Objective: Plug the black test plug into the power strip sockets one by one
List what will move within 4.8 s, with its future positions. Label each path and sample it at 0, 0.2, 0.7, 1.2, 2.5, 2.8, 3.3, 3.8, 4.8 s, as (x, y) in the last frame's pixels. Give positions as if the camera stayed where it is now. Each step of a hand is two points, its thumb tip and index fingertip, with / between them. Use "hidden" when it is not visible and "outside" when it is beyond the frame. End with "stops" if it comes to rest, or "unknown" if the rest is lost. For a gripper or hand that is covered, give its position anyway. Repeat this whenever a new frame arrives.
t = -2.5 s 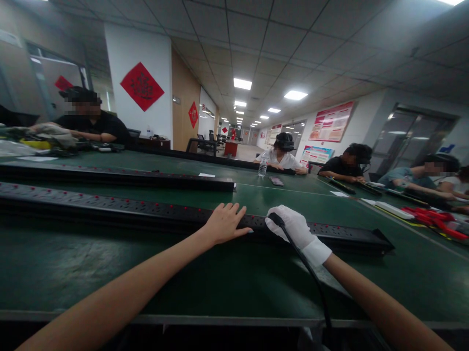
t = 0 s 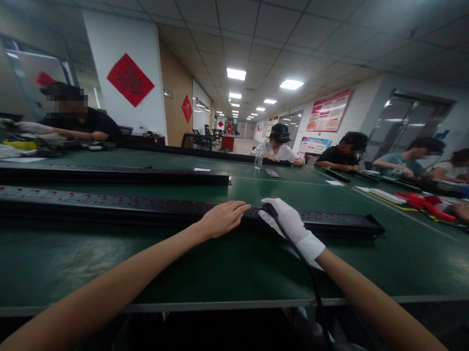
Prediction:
left hand: (240, 215)/(250, 208) (237, 212)/(242, 212) (238, 213)/(241, 212) (238, 214)/(243, 214) (235, 211)/(241, 211) (235, 210)/(239, 213) (235, 210)/(238, 212) (235, 208)/(237, 209) (235, 205)/(242, 206)

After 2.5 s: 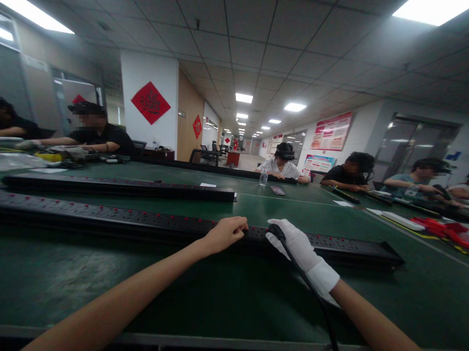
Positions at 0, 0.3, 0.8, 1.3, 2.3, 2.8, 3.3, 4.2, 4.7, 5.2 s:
left hand: (241, 231)/(247, 232) (241, 231)/(245, 234) (241, 230)/(244, 233) (241, 228)/(243, 229) (241, 225)/(248, 226) (241, 224)/(247, 222) (241, 229)/(249, 227) (241, 232)/(247, 234) stops

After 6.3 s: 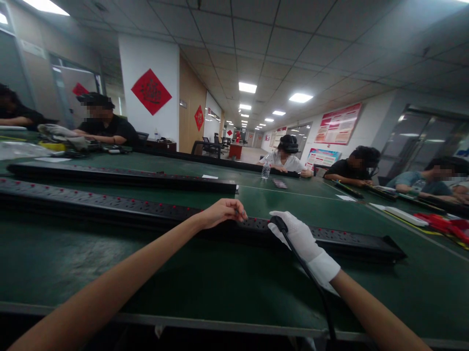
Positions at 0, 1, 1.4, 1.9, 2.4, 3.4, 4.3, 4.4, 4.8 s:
left hand: (239, 215)/(241, 212) (242, 211)/(242, 208) (240, 205)/(241, 207) (236, 201)/(238, 202) (232, 200)/(234, 200) (232, 199)/(228, 201) (228, 201)/(231, 202) (228, 201)/(231, 202) (235, 204)/(237, 203)

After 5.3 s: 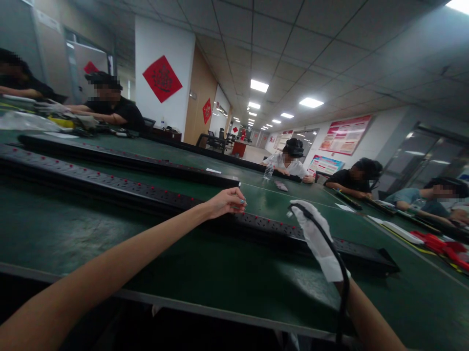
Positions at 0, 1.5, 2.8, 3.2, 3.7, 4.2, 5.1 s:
black test plug with cable: (300, 209) (264, 221) stops
right hand: (297, 208)/(294, 203) (261, 222)/(260, 210) stops

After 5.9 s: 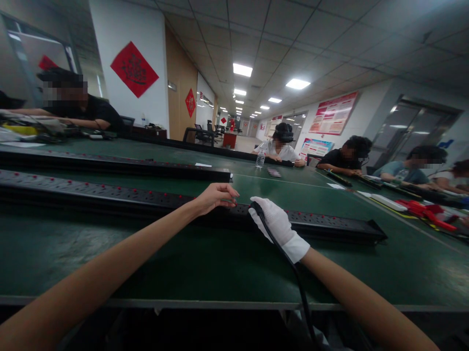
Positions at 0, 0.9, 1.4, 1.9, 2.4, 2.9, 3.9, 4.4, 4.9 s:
left hand: (235, 197)/(233, 196) (228, 188)/(225, 193) (226, 189)/(227, 192) (228, 189)/(230, 192) (233, 192)/(232, 196) (236, 191)/(233, 196) (235, 197)/(239, 195) (231, 198)/(236, 194) (236, 197)/(235, 191)

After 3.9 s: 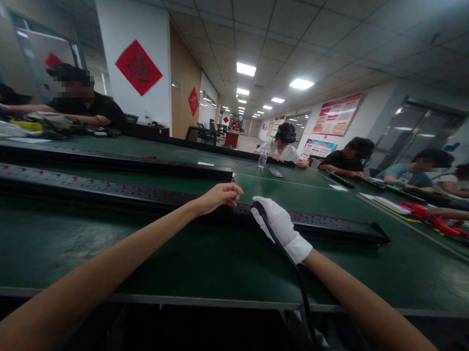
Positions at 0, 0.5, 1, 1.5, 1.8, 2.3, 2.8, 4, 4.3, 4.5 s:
black test plug with cable: (259, 209) (260, 209) (260, 209) (259, 206) (259, 194) (246, 193) (240, 199) stops
left hand: (238, 196)/(242, 194) (234, 198)/(239, 193) (239, 196)/(237, 191) (238, 193)/(236, 190) (233, 192)/(234, 187) (231, 192)/(232, 188) (232, 194)/(234, 192) (233, 194)/(235, 189) (228, 189)/(229, 183) (225, 188)/(227, 182)
right hand: (256, 210)/(255, 199) (256, 210)/(255, 199) (256, 210)/(255, 198) (258, 207)/(258, 193) (256, 196)/(255, 186) (239, 196)/(241, 194) (234, 200)/(243, 199) (237, 203)/(239, 191) stops

